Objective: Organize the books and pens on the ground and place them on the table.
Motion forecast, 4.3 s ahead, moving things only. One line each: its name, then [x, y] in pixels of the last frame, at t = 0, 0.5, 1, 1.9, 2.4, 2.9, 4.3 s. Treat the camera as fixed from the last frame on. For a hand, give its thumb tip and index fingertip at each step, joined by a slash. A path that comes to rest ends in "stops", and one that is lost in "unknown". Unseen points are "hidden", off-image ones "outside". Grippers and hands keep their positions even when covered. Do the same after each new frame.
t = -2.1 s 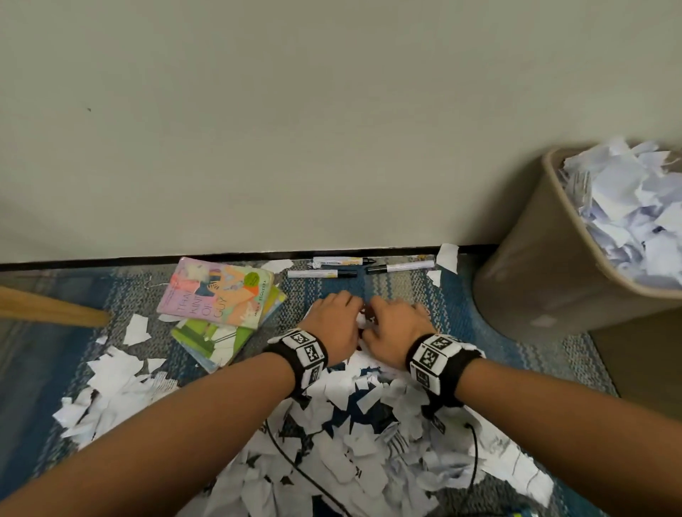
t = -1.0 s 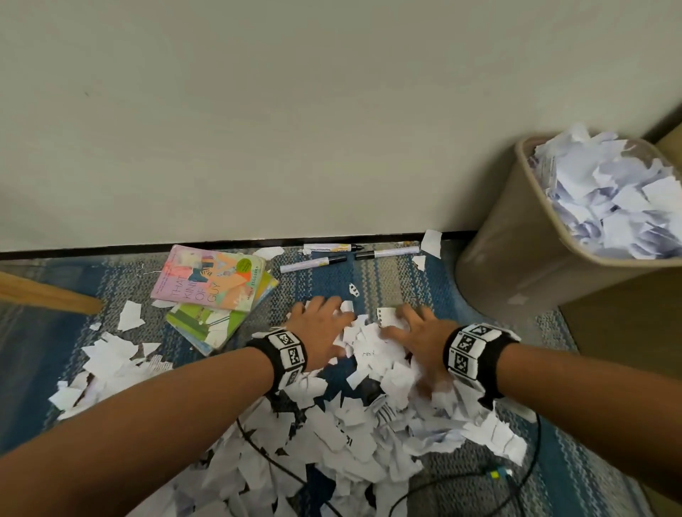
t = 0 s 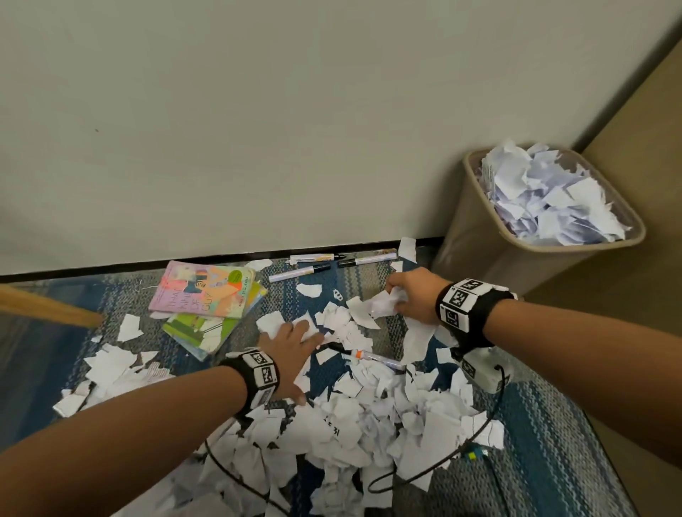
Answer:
pile of torn white paper: [336, 421] [385, 395] stops
handful of white paper scraps: [390, 306] [380, 265] [560, 68] [582, 171] [578, 190] hidden hidden
small wad of white paper scraps: [288, 325] [283, 296] [403, 152] [559, 206] hidden hidden hidden
left hand: [305, 398]/[320, 334] [287, 295]/[290, 293] [407, 147]/[409, 141] [558, 209]/[551, 207] [529, 144]/[552, 134] [540, 195]/[527, 165] [359, 267]/[357, 267]
right hand: [398, 303]/[389, 292] [383, 260]/[379, 244] [565, 72]/[570, 55] [584, 166]/[567, 169] [679, 111]/[635, 109] [565, 232]/[547, 206] [395, 330]/[392, 308]

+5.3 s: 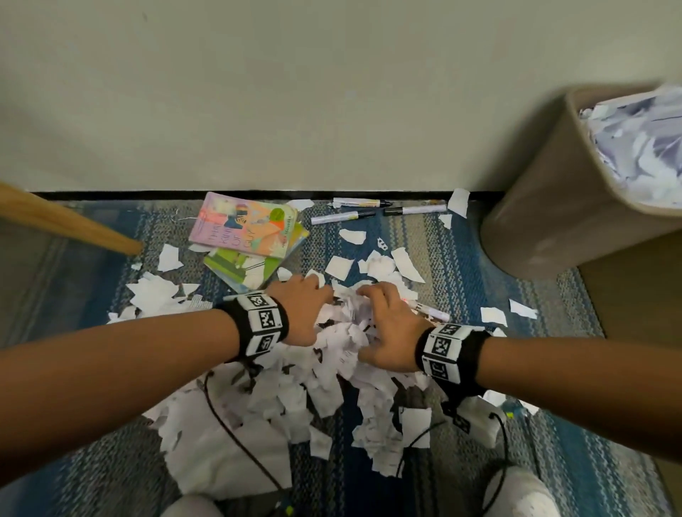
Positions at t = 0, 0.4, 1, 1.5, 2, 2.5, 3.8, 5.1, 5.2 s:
pile of torn white paper: [314, 362] [296, 357] [284, 371] [284, 362] [285, 359] [347, 341] stops
small wad of white paper scraps: hidden hidden hidden [186, 311] [214, 306] [285, 234] hidden hidden hidden
handful of white paper scraps: hidden hidden hidden [304, 296] [306, 295] [352, 223] [648, 197] hidden hidden
left hand: [320, 335]/[326, 297] [260, 422]/[296, 325] [249, 309]/[260, 304] [200, 332]/[188, 289] [195, 310]/[224, 292] [281, 239]/[296, 239] [667, 150]/[666, 111] [352, 176]/[356, 174] [313, 206]/[315, 202]
right hand: [354, 353]/[358, 292] [354, 379]/[332, 318] [342, 300]/[333, 290] [308, 328]/[294, 290] [332, 314]/[314, 302] [362, 221]/[344, 220] [655, 139]/[660, 107] [431, 183]/[430, 182] [409, 237]/[407, 232]

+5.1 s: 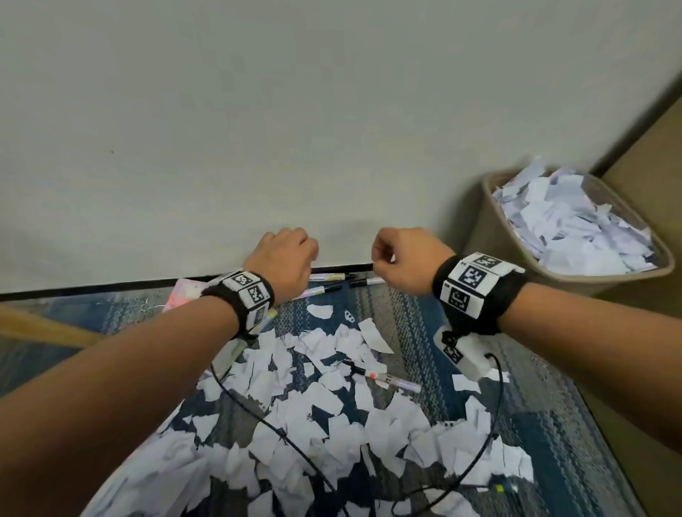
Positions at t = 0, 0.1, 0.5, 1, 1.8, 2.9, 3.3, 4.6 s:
pink illustrated book: [186, 294] [186, 294] [186, 294] [186, 294] [186, 294] [183, 306] [188, 307] [195, 310]
green illustrated book: [223, 347] [223, 347] [223, 347] [223, 347] [223, 347] [224, 321] [192, 339] [199, 343]
marker with orange band and black cap: [386, 378] [386, 378] [357, 366] [352, 317] [345, 306] [360, 305] stops
white marker with black cap: [318, 290] [318, 290] [318, 290] [318, 290] [318, 290] [318, 290] [318, 290] [305, 303]
pile of torn white paper: [314, 426] [314, 426] [295, 436] [285, 441] [285, 441] [285, 441] [285, 441] [265, 452]
left hand: [308, 260]/[313, 256] [275, 289]/[279, 284] [288, 394]/[289, 347] [239, 331]/[236, 323] [177, 361]/[171, 327] [198, 365]/[229, 332] [142, 331]/[143, 311] [146, 370]/[125, 359]
right hand: [377, 264]/[376, 262] [366, 313]/[366, 308] [371, 376]/[369, 354] [363, 329]/[352, 307] [337, 308]/[340, 301] [278, 317]/[269, 294] [260, 336]/[249, 298] [260, 364]/[256, 340]

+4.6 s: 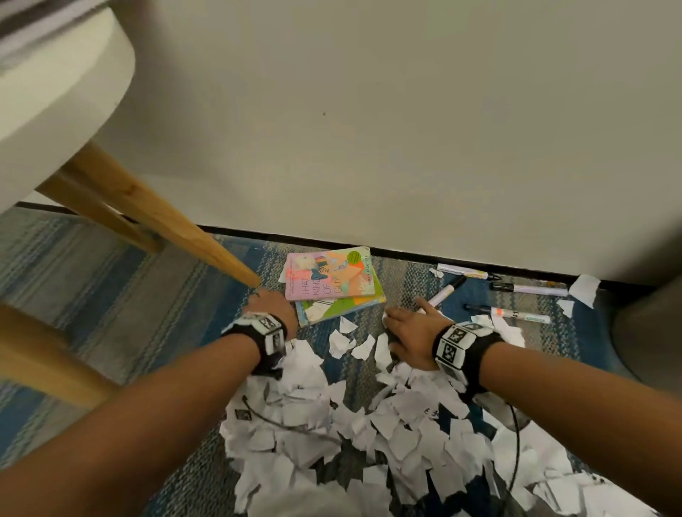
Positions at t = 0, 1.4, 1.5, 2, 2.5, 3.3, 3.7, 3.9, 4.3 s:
marker with orange band and black cap: [508, 313] [508, 313] [508, 313] [508, 313] [519, 315] [450, 284] stops
white marker with black cap: [443, 294] [443, 295] [443, 295] [453, 290] [418, 271] stops
pile of torn white paper: [378, 426] [396, 428] [390, 435] [415, 431] [447, 430] [433, 426] [404, 416] [395, 422] [406, 419]
left hand: [290, 317]/[273, 302] [349, 344]/[354, 313] [357, 348]/[353, 318] [417, 332]/[442, 304] [466, 334]/[496, 309] [403, 322]/[409, 300] [323, 350]/[324, 337] [278, 373]/[264, 370] [274, 444]/[268, 420]
right hand: [390, 342]/[384, 317] [396, 352]/[392, 339] [393, 376]/[382, 362] [450, 378]/[435, 349] [500, 394]/[480, 362] [527, 337]/[540, 306] [531, 397]/[535, 364] [598, 431]/[616, 422] outside

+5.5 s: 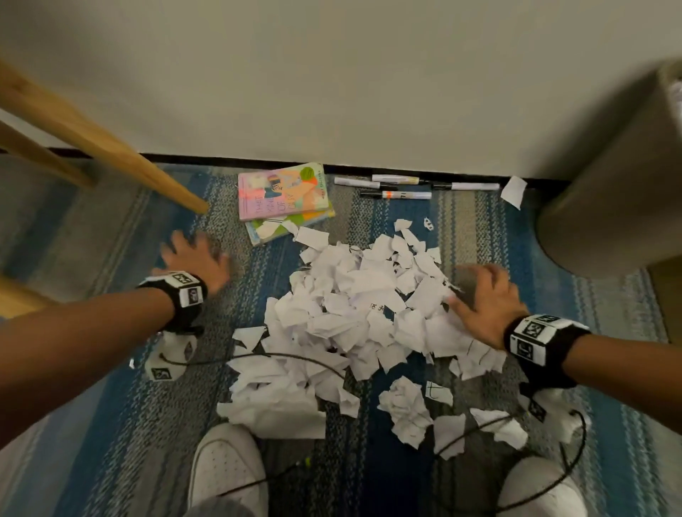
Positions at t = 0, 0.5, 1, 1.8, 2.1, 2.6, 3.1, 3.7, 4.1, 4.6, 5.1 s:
pile of torn white paper: [357, 309] [360, 313] [358, 315] [360, 305] [360, 305] [356, 292] [354, 297] [375, 301] [375, 301] [371, 296] [370, 318]
large bunch of white paper scraps: hidden hidden hidden hidden hidden hidden hidden hidden hidden [404, 281] [398, 262]
left hand: [227, 254]/[202, 237] [295, 298]/[286, 271] [294, 425]/[274, 364] [344, 406]/[349, 373] [301, 394]/[349, 395] [396, 390]/[436, 365] [387, 384]/[401, 383] [354, 335]/[370, 256] [356, 314]/[364, 256] [360, 310]/[356, 242] [340, 278]/[349, 265]
right hand: [449, 299]/[471, 270] [458, 331]/[473, 297] [488, 402]/[465, 400] [477, 417]/[472, 394] [472, 401]/[475, 393] [523, 458]/[524, 427] [481, 390]/[488, 390] [444, 426]/[409, 388] [441, 373]/[434, 361] [402, 338]/[401, 252] [415, 278]/[404, 259]

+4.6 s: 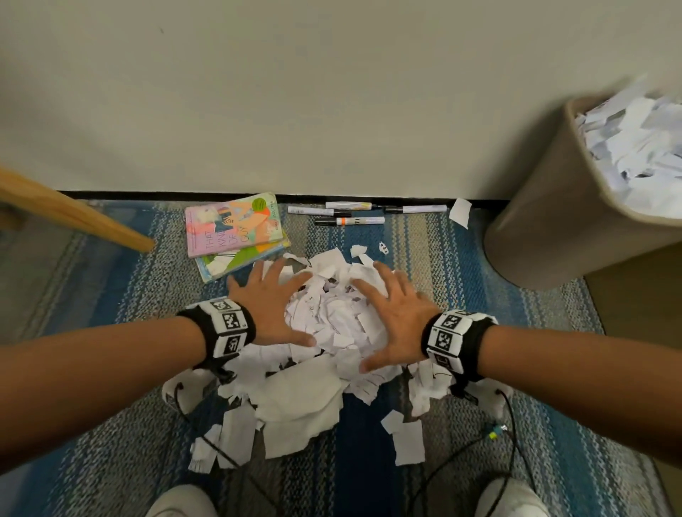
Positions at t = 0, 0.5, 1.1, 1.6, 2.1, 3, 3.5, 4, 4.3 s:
pile of torn white paper: [330, 325] [331, 348] [348, 331] stops
large bunch of white paper scraps: [360, 309] [354, 289] [473, 158] [656, 149] [659, 171] outside [655, 153] outside [644, 151]
bunch of white paper scraps: [304, 307] [306, 300] [351, 196] outside [628, 142] [665, 126] [607, 146] hidden hidden
left hand: [317, 343]/[310, 272] [296, 311]/[305, 296] [326, 200]/[358, 182] [654, 33]/outside [602, 158]/[601, 157] [677, 133]/[677, 81] [609, 209]/[594, 196] outside [546, 64]/[530, 78]
right hand: [360, 369]/[355, 280] [371, 304]/[360, 285] [463, 184]/[465, 156] [663, 155]/[668, 142] [632, 185]/[642, 174] outside [604, 214]/[604, 181] outside/[669, 130] [596, 98]/[590, 51]

